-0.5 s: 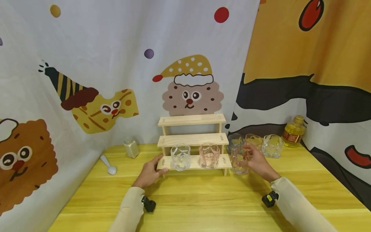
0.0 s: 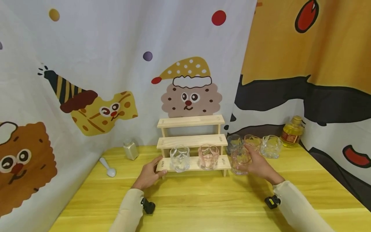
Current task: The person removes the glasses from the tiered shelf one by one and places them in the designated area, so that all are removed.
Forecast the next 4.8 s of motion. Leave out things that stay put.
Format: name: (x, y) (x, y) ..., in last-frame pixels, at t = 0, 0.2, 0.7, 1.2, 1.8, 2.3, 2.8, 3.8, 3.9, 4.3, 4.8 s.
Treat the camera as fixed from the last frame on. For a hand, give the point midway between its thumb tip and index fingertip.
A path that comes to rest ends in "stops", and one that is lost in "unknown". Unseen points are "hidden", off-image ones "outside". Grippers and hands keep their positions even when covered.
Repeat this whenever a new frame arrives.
pink faceted glass: (209, 157) (209, 157) (209, 157) (208, 157) (208, 157) (209, 159) (211, 163) (219, 172) (222, 173) (232, 180) (256, 181)
right hand: (241, 156) (242, 153) (222, 156) (211, 153) (206, 151) (207, 154) (208, 158) (217, 167) (219, 168) (231, 173) (255, 173)

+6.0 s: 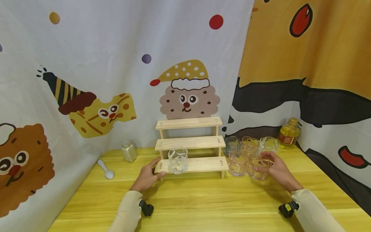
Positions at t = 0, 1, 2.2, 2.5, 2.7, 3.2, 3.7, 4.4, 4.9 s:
clear faceted glass: (179, 161) (179, 161) (179, 161) (178, 161) (178, 161) (178, 161) (180, 163) (200, 175) (233, 183)
right hand: (259, 161) (259, 159) (187, 158) (180, 155) (177, 154) (176, 154) (177, 158) (198, 170) (231, 175)

